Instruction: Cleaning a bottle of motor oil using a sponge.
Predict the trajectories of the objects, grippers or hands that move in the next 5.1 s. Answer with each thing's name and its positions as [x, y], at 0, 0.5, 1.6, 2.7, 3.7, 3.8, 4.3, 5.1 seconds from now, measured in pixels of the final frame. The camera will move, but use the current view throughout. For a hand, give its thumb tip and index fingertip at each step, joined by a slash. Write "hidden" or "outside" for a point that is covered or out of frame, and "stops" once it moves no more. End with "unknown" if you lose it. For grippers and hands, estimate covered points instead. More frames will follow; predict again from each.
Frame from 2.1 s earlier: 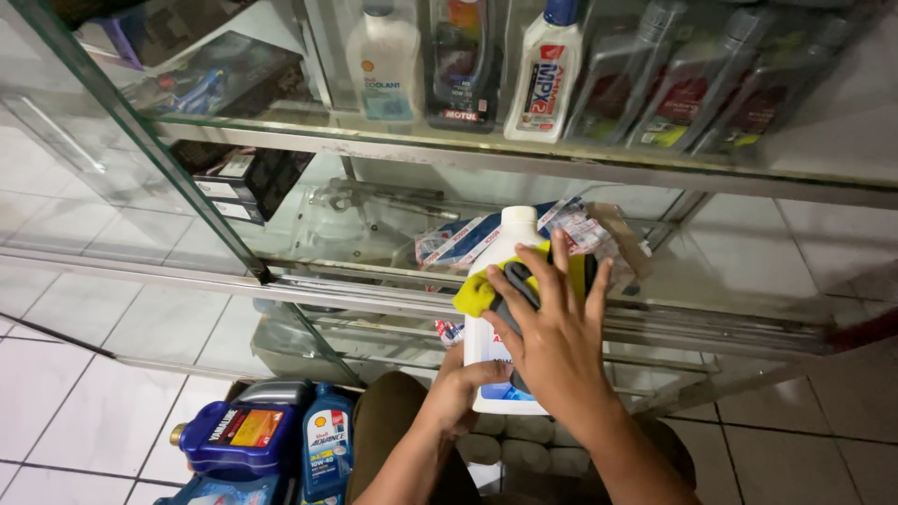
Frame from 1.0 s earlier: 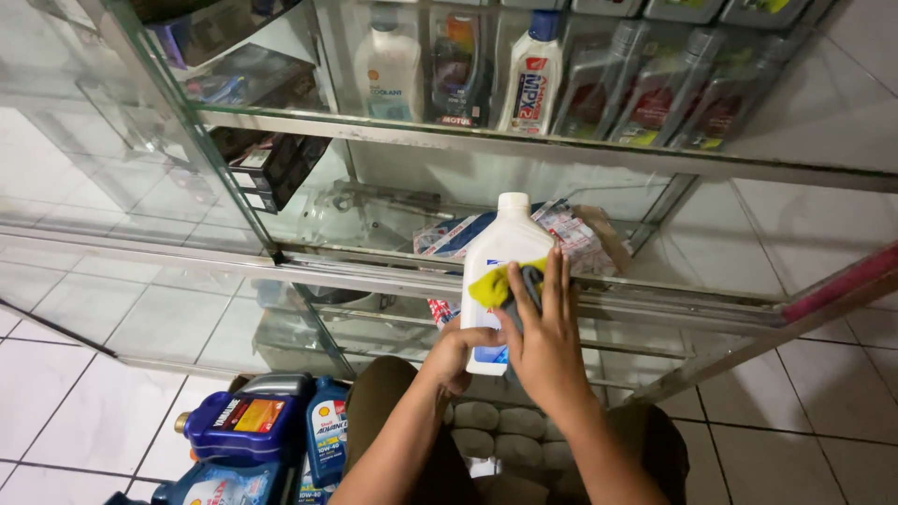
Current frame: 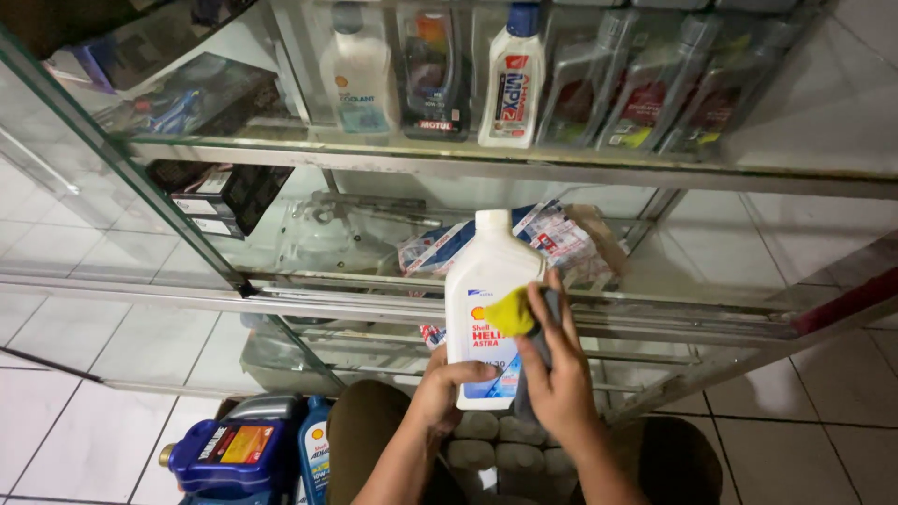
white Shell Helix oil bottle: [494, 311] [491, 314] [489, 302] [492, 348] [531, 436] [530, 427] [521, 408] [503, 408]
yellow and grey sponge cloth: [528, 330] [470, 290] [510, 340] [568, 442] [584, 400] [572, 378] [515, 391] [563, 371]
left hand: [484, 378]/[493, 342] [478, 365]/[476, 341] [477, 367]/[491, 340] [521, 418]/[524, 379] outside/[531, 457] [506, 502]/[529, 443] [508, 476]/[508, 418] [495, 483]/[494, 406]
right hand: [515, 341]/[529, 288] [436, 324]/[427, 284] [478, 388]/[502, 328] [535, 468]/[563, 438] [583, 381]/[574, 346] [572, 355]/[560, 323] [454, 467]/[457, 404] [570, 369]/[558, 356]

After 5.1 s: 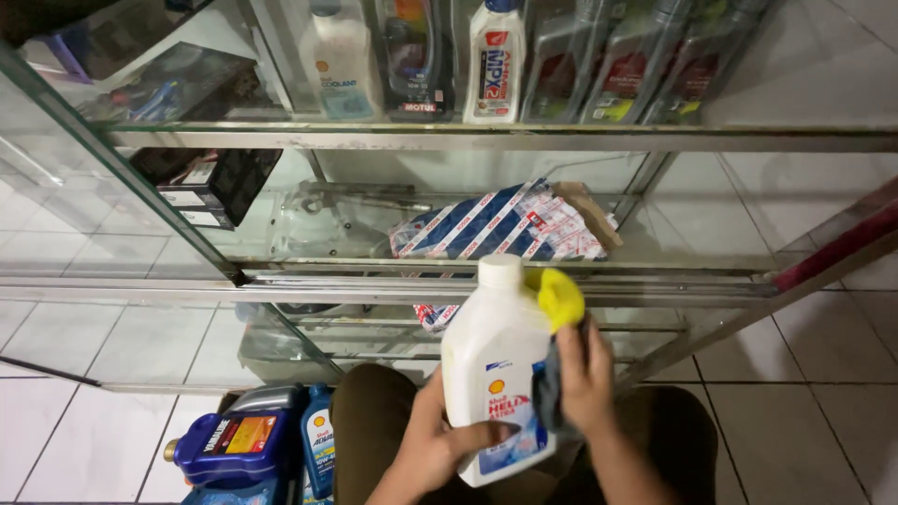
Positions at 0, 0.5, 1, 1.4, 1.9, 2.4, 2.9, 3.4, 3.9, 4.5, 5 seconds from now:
white Shell Helix oil bottle: [500, 373] [514, 392] [480, 357] [452, 328] [491, 284] [451, 335] [459, 362] [452, 363] [447, 371] [428, 339] [445, 362]
yellow and grey sponge cloth: [556, 337] [530, 301] [503, 322] [524, 365] [577, 347] [508, 418] [548, 358] [515, 345] [480, 336] [516, 391] [563, 331]
left hand: [495, 443]/[490, 373] [495, 449]/[501, 384] [474, 412]/[474, 347] [452, 389]/[451, 336] [486, 356]/[443, 302] [436, 378]/[424, 325] [484, 418]/[459, 346] [472, 429]/[444, 350] [475, 425]/[438, 351] [419, 395]/[400, 327] [438, 413]/[428, 350]
right hand: [563, 334]/[551, 323] [503, 289]/[512, 263] [494, 362]/[489, 320] [535, 376]/[527, 344] [526, 386]/[579, 348] [522, 437]/[521, 422] [558, 360]/[594, 311] [515, 330]/[505, 291] [467, 345]/[447, 319] [523, 375]/[542, 332] [577, 302]/[559, 252]

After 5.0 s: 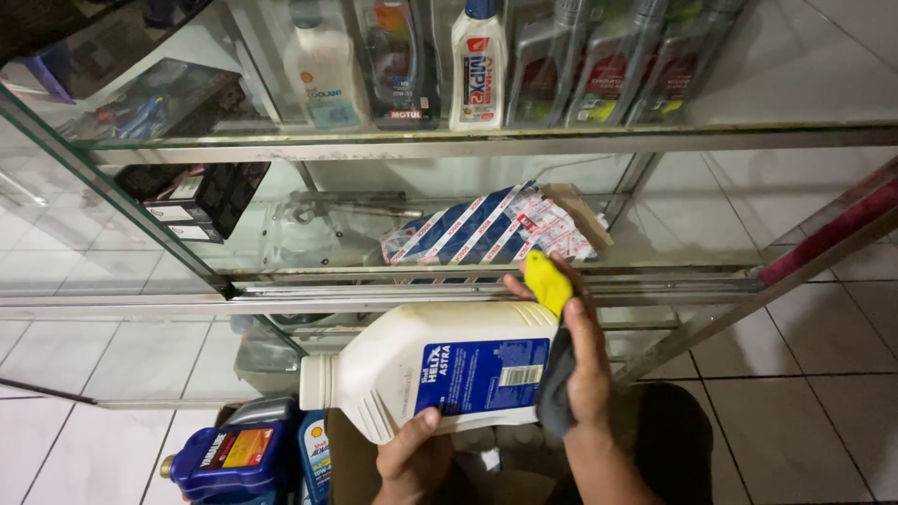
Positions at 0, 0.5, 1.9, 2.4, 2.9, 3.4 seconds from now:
white Shell Helix oil bottle: [438, 370] [439, 354] [493, 445] [465, 331] [458, 336] [474, 333]
yellow and grey sponge cloth: [554, 337] [500, 359] hidden [517, 388] [478, 349] [495, 326]
left hand: [432, 422]/[421, 358] [438, 390]/[424, 345] [463, 452]/[482, 388] [464, 376]/[461, 360] [456, 383]/[443, 347] [482, 412]/[471, 338]
right hand: [567, 307]/[548, 257] [459, 384]/[463, 323] [523, 412]/[529, 370] [495, 423]/[522, 382] [463, 385]/[458, 334] [482, 340]/[485, 286]

